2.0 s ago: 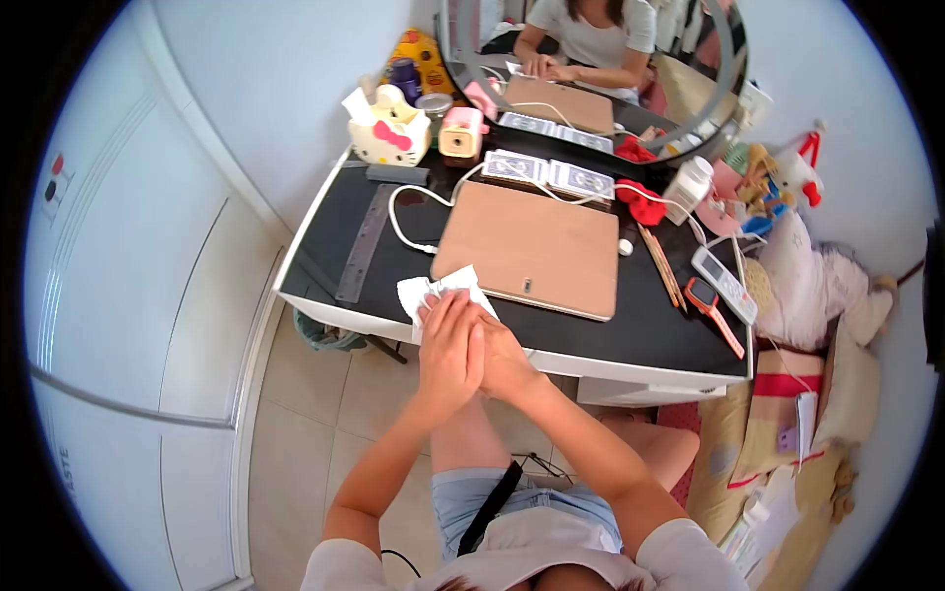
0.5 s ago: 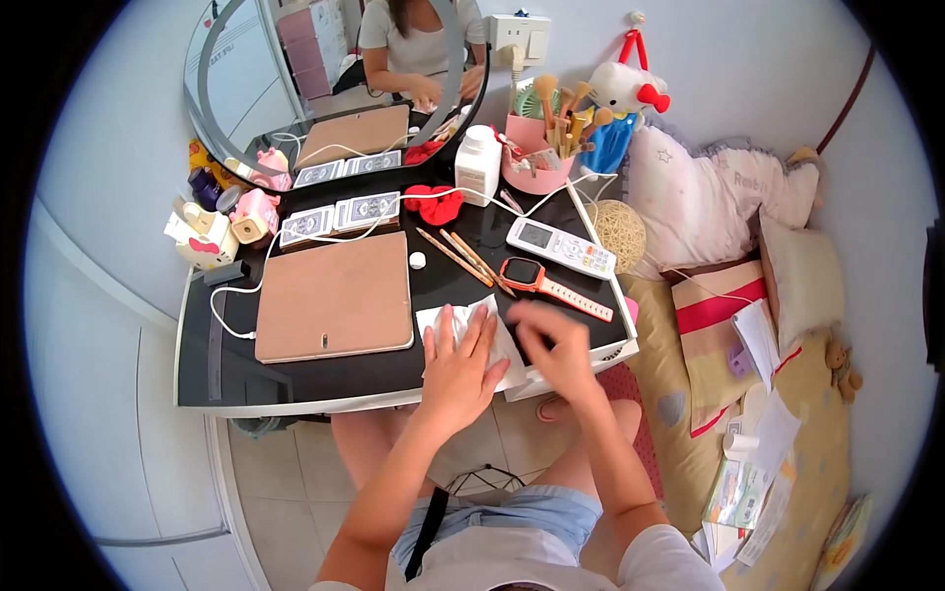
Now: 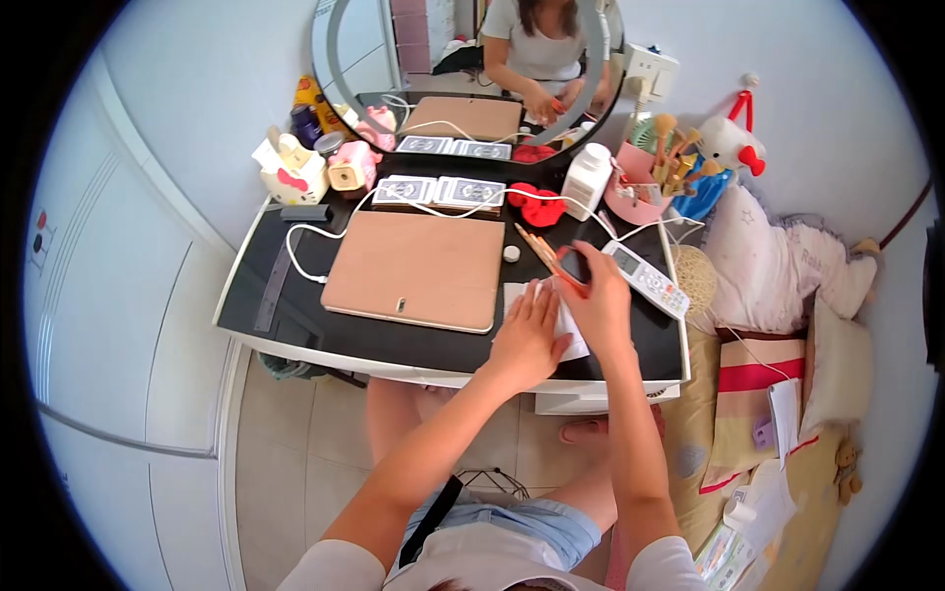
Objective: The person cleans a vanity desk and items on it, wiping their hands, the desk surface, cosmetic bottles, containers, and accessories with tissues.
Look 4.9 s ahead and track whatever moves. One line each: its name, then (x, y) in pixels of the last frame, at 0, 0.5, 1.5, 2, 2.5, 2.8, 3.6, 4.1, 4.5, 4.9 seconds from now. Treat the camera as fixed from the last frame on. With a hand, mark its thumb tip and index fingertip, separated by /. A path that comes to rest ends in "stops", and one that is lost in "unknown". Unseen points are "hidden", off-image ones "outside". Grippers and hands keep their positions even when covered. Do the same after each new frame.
flat white tissue: (543, 316) (543, 320) (542, 317) (540, 315) (509, 301) (522, 296) (569, 257) (619, 313) (588, 290) (636, 263)
orange smartwatch: (573, 272) (406, 262) (416, 279) stops
bunch of pencils: (539, 250) (539, 250) (539, 248) (565, 260) (451, 275) stops
white remote control: (647, 279) (647, 279) (647, 279) (647, 279) (647, 279) (647, 279) (637, 279) (678, 296) (673, 277) (683, 268)
left hand: (567, 337)/(552, 292) (566, 337)/(550, 295) (565, 334)/(548, 291) (566, 334)/(545, 292) (565, 339)/(562, 299) (566, 336)/(559, 292) (589, 271)/(570, 235) (614, 328)/(642, 319) (596, 306)/(607, 280) (641, 280)/(653, 264)
right hand: (561, 280)/(579, 246) (388, 260)/(406, 236) (550, 268)/(560, 252) (551, 248)/(557, 240) (439, 259)/(461, 264) (447, 263)/(472, 250) (646, 307)/(669, 280) (677, 325)/(688, 314) (676, 305)/(675, 302) (682, 295)/(684, 295)

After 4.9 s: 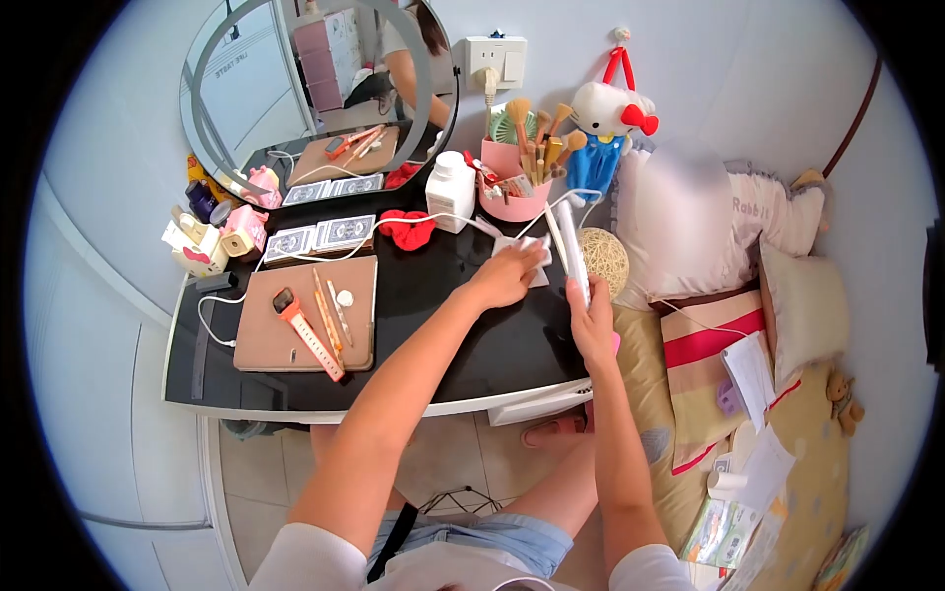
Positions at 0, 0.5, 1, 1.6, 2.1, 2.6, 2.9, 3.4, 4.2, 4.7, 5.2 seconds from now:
flat white tissue: (523, 259) (475, 290) (512, 285) (496, 276) (532, 239) (552, 335) (490, 284) (464, 305) (490, 334) (526, 341) (394, 401)
white remote control: (571, 253) (578, 258) (574, 257) (583, 256) (589, 256) (587, 255) (548, 271) (547, 286) stops
left hand: (531, 275)/(543, 255) (453, 307)/(479, 288) (523, 314)/(538, 288) (514, 294)/(516, 269) (553, 256)/(551, 233) (550, 352)/(574, 357) (475, 298)/(492, 283) (466, 305)/(469, 285) (468, 404)/(502, 410) (458, 406)/(486, 410) (410, 409)/(439, 408)
right hand: (571, 283)/(579, 280) (572, 285)/(583, 284) (570, 283)/(589, 282) (580, 283)/(591, 285) (584, 281)/(592, 287) (583, 280)/(590, 285) (548, 302)/(578, 283) (551, 310)/(580, 280) (506, 343)/(498, 323) (543, 357)/(531, 333) (438, 414)/(390, 400)

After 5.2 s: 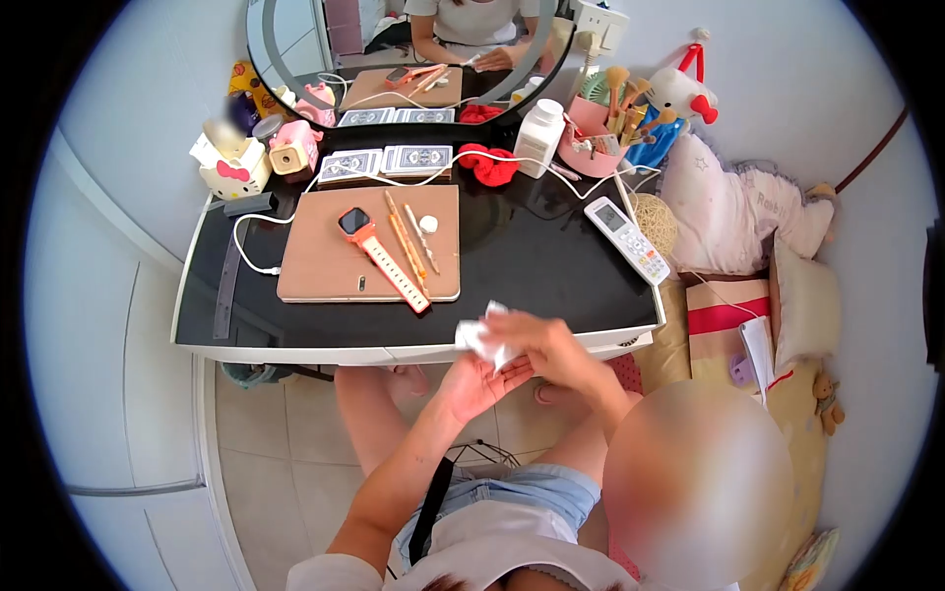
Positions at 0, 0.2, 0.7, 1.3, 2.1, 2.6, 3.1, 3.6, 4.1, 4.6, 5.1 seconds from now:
flat white tissue: (486, 335) (543, 328) (481, 335) (474, 314) (400, 354) (510, 205) (536, 253) (350, 343) (256, 302) (252, 298) (243, 278)
clear plastic ruler: (229, 281) (229, 281) (229, 281) (229, 281) (229, 281) (229, 281) (229, 281) (229, 281) (214, 285) (307, 244) (307, 244)
white charging cable: (238, 225) (238, 225) (238, 225) (238, 225) (238, 225) (238, 225) (238, 225) (238, 225) (238, 225) (238, 225) (242, 244)
left hand: (494, 345)/(524, 345) (499, 348)/(528, 348) (481, 346)/(506, 342) (220, 399)/(223, 382) (389, 489)/(390, 491) (418, 402)/(417, 403) (337, 434)/(334, 435) (211, 359)/(193, 345) (186, 353)/(182, 343) (277, 310)/(272, 290) (233, 305)/(233, 282)
right hand: (529, 350)/(486, 333) (580, 352)/(556, 320) (514, 360)/(477, 338) (476, 339)/(459, 313) (418, 362)/(393, 344) (514, 212)/(500, 184) (545, 274)/(531, 242) (352, 373)/(327, 339) (258, 323)/(240, 292) (240, 332)/(232, 289) (238, 296)/(236, 267)

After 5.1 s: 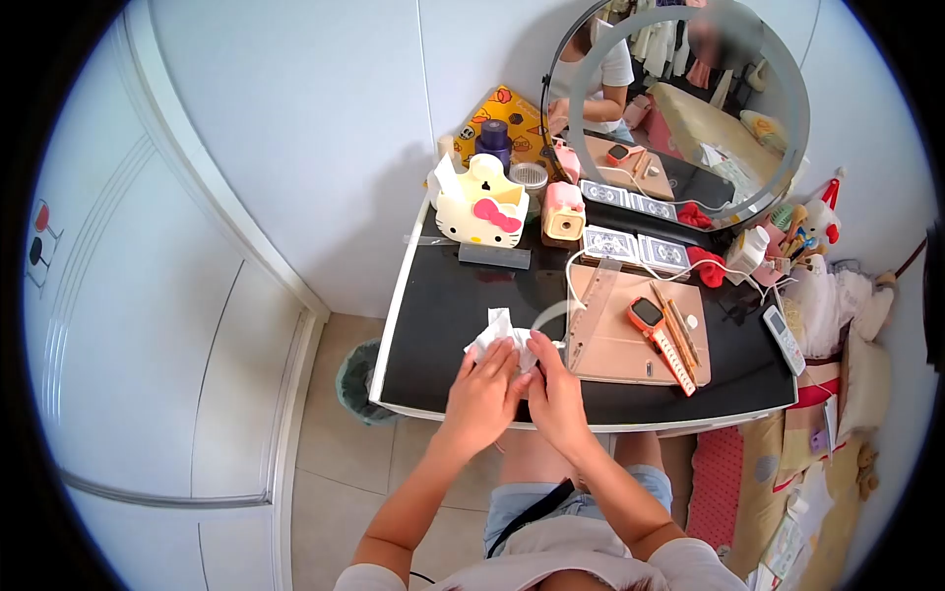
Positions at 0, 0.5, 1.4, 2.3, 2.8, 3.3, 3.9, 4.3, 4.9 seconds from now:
flat white tissue: (501, 341) (500, 347) (465, 321) (488, 342) (514, 353) stops
bunch of pencils: (676, 328) (676, 328) (676, 328) (676, 328) (676, 328) (670, 318) (681, 323) (676, 312) (669, 295)
Hello Kitty holder: (481, 205) (481, 205) (481, 205) (481, 205) (481, 205) (481, 205) (484, 202) (484, 218) (505, 259)
white cosmetic tube: (446, 177) (446, 177) (446, 177) (446, 177) (446, 177) (446, 177) (450, 180) (449, 190) (493, 251)
small clear plastic strip: (431, 241) (431, 241) (431, 241) (334, 301) hidden hidden hidden hidden hidden
white charging cable: (542, 313) (520, 295) stops
left hand: (519, 377)/(517, 351) (472, 276)/(475, 254) (342, 357)/(328, 353) (331, 314)/(331, 317) (324, 295)/(320, 289) (503, 283)/(506, 271) (527, 224)/(434, 190) (529, 244)/(439, 196) (551, 302)/(454, 227)
right hand: (536, 371)/(533, 337) (519, 273)/(528, 262) (449, 349)/(443, 313) (495, 392)/(479, 359) (599, 370)/(602, 353) (677, 333)/(689, 318) (678, 332)/(682, 316) (648, 310)/(647, 291) (575, 272)/(562, 229)

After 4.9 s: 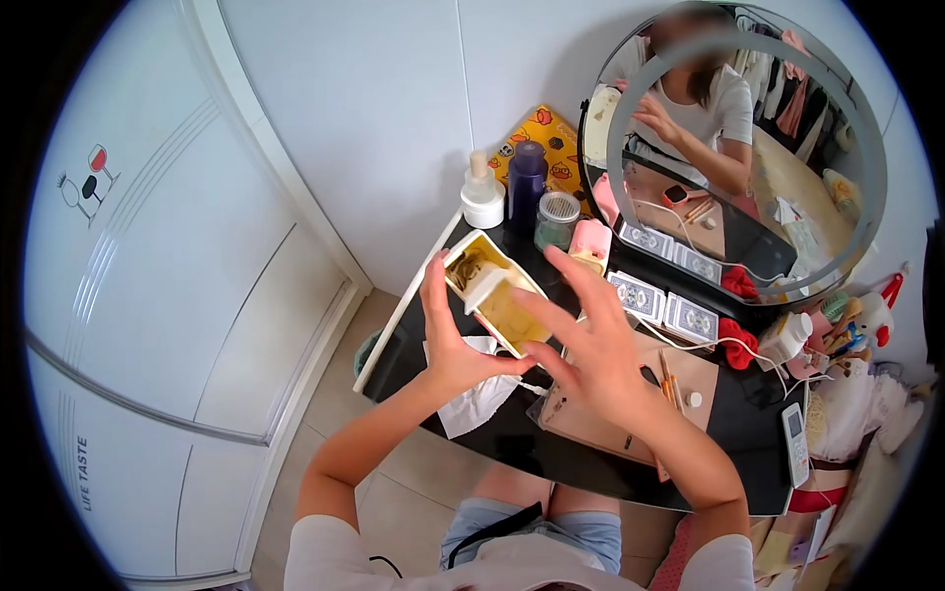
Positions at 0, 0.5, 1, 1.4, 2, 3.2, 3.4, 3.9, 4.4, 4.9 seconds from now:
Hello Kitty holder: (498, 297) (509, 318) (515, 337) (503, 322) (502, 306) (475, 313) stops
crumpled white tissue: (508, 309) (503, 319) (508, 326) (507, 322) (498, 305) (481, 293) (434, 252) (386, 288) (406, 309) (422, 296)
white cosmetic tube: (483, 288) (514, 288) (505, 277) (500, 271) (493, 261) (476, 238) (476, 236) (454, 259) (476, 264) (474, 261)
olive hair clip: (468, 269) (474, 280) (481, 292) (477, 279) (471, 258) hidden hidden hidden (456, 268) (468, 262)
left hand: (530, 354)/(436, 261) (537, 376)/(459, 284) (535, 391)/(468, 280) (537, 381)/(471, 285) (515, 361)/(487, 282) (458, 290)/(464, 271) (415, 247)/(417, 218) (353, 270)/(369, 259) (399, 289)/(404, 283) (457, 264)/(457, 257)
right hand: (540, 338)/(525, 295) (527, 299)/(530, 277) (518, 299)/(500, 290) (529, 306)/(527, 302) (510, 271)/(519, 261) (492, 264)/(497, 250) (492, 255)/(499, 250) (480, 260)/(476, 246) (500, 260)/(492, 253) (493, 257)/(488, 244)

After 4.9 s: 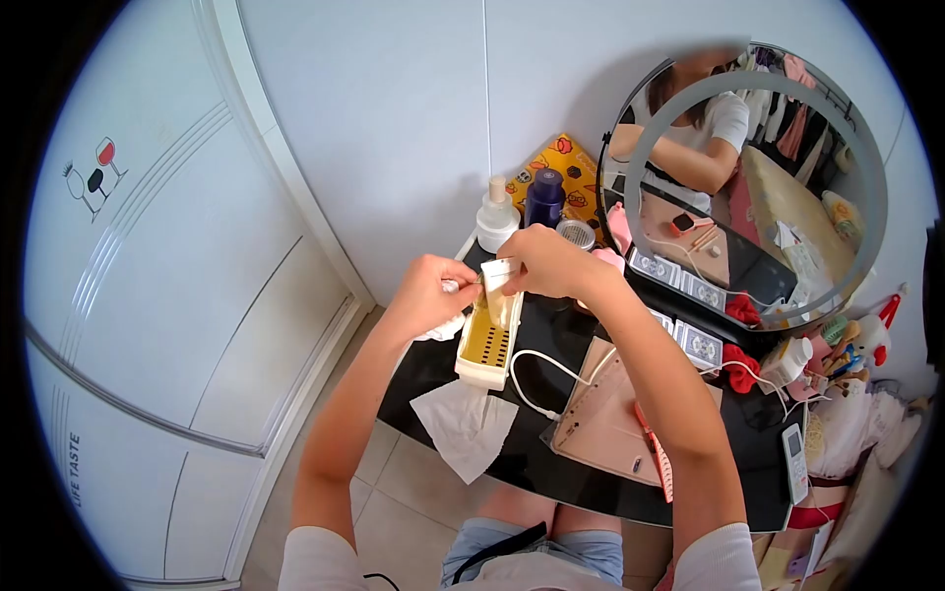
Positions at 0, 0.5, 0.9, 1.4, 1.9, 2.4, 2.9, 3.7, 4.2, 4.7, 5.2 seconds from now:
Hello Kitty holder: (489, 338) (489, 338) (489, 338) (489, 338) (510, 310) (551, 325) (549, 327) (537, 353) (532, 360) stops
crumpled white tissue: (442, 321) (451, 326) (454, 316) (427, 315) (400, 345) (443, 358) (474, 282) (427, 355) (490, 286) (480, 287) (470, 280)
white cosmetic tube: (496, 288) (509, 298) (509, 298) (509, 298) (503, 275) (550, 292) (547, 292) (515, 320) (509, 330) stops
frosted dropper bottle: (498, 208) (498, 208) (498, 208) (498, 208) (498, 208) (498, 208) (498, 208) (498, 208) (498, 208) (490, 211) (522, 219)
olive hair clip: (488, 288) (502, 283) (522, 274) (490, 318) hidden hidden hidden hidden hidden hidden hidden
white charging cable: (517, 355) (517, 355) (517, 355) (517, 355) (517, 355) (517, 360) (518, 361) (513, 374) (510, 387) stops
left hand: (477, 290)/(477, 282) (481, 294)/(484, 286) (497, 288)/(499, 283) (465, 262)/(464, 266) (362, 286)/(379, 303) (446, 390)/(455, 364) (483, 270)/(490, 252) (410, 377)/(438, 344) (489, 305)/(499, 287) (480, 319)/(480, 297) (486, 227)/(457, 198)
right hand: (513, 284)/(509, 271) (554, 267)/(550, 254) (575, 230)/(574, 213) (542, 235)/(553, 215) (545, 344)/(521, 336) (589, 366)/(576, 359) (580, 376)/(577, 364) (587, 397)/(573, 384) (584, 319)/(577, 293) (497, 208)/(490, 192) (538, 216)/(533, 186)

